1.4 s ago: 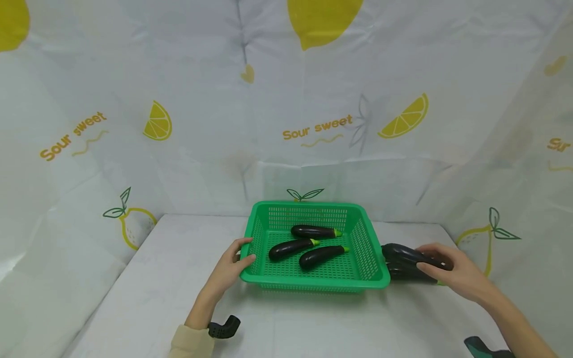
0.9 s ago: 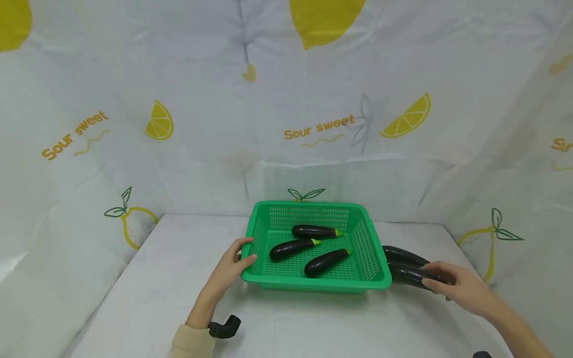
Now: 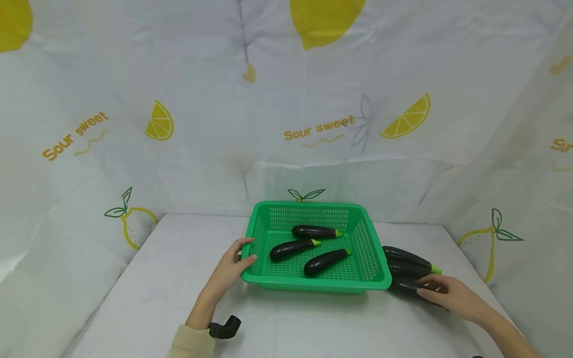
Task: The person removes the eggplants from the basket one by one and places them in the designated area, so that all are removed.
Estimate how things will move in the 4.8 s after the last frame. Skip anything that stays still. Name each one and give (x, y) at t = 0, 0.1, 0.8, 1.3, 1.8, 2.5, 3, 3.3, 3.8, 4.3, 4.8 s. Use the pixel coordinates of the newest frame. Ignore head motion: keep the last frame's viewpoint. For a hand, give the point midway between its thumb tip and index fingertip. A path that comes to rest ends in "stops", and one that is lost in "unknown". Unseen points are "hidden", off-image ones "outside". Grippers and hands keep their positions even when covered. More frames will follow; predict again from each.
dark purple eggplant: (418, 287) (418, 289) (420, 285) (419, 283) (417, 283) (436, 289) stops
left hand: (261, 249) (261, 248) (262, 248) (261, 249) (261, 248) (262, 248) (261, 249) (260, 249) (254, 247) (265, 239) (299, 233)
right hand: (425, 289) (426, 288) (435, 287) (433, 285) (434, 284) (415, 268) (396, 260) (388, 258) (382, 258) stops

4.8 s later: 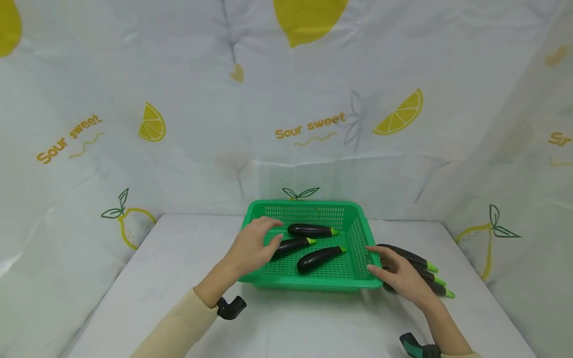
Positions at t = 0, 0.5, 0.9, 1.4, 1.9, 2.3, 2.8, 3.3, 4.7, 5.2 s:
dark purple eggplant: (320, 258) (320, 258) (320, 258) (323, 256) (324, 256) (325, 254) (321, 248) (316, 246) (248, 214) (229, 221)
left hand: (290, 232) (318, 238) (327, 245) (330, 253) (331, 260) (331, 253) (328, 246) (320, 246) (247, 213) (227, 221)

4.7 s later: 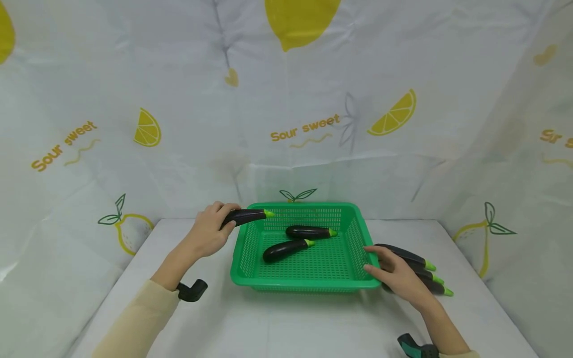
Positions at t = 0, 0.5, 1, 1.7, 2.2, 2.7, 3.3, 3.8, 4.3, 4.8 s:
dark purple eggplant: (244, 217) (225, 225) (207, 230) (208, 253) stops
left hand: (243, 216) (224, 224) (207, 232) (209, 253) (211, 250) (214, 244) (233, 234) (259, 225) (286, 216) (300, 216)

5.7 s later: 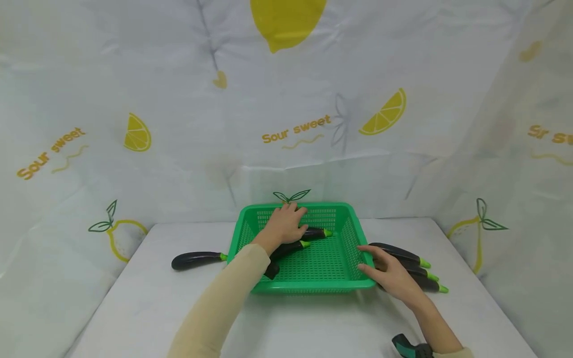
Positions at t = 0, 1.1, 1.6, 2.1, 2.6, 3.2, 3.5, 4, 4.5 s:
dark purple eggplant: (309, 234) (311, 234) (310, 238) (310, 235) (308, 228) (300, 230) (288, 233) (265, 237) (240, 237)
left hand: (315, 219) (322, 235) (321, 239) (321, 234) (318, 228) (309, 230) (296, 235) (273, 240) (248, 238)

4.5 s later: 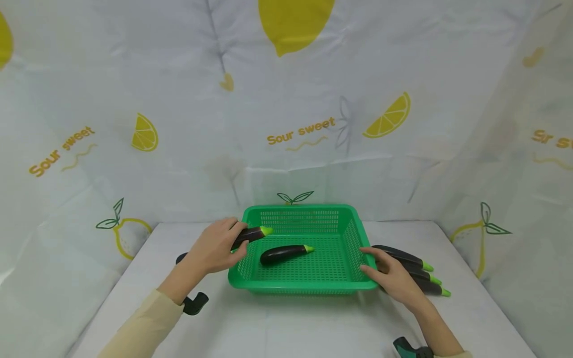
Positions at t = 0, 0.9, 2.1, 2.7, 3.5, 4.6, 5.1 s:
dark purple eggplant: (244, 236) (200, 246) (204, 268) stops
left hand: (252, 238) (213, 245) (218, 268) (220, 269) (220, 250) (267, 233) (290, 228)

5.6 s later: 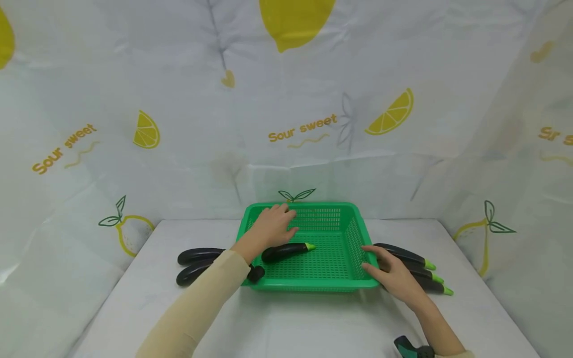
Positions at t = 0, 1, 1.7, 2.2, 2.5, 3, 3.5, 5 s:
dark purple eggplant: (286, 251) (286, 251) (293, 250) (293, 236) (290, 227) (277, 217) (255, 214) (214, 253)
left hand: (304, 225) (307, 243) (311, 252) (310, 237) (307, 226) (291, 216) (271, 210) (226, 251)

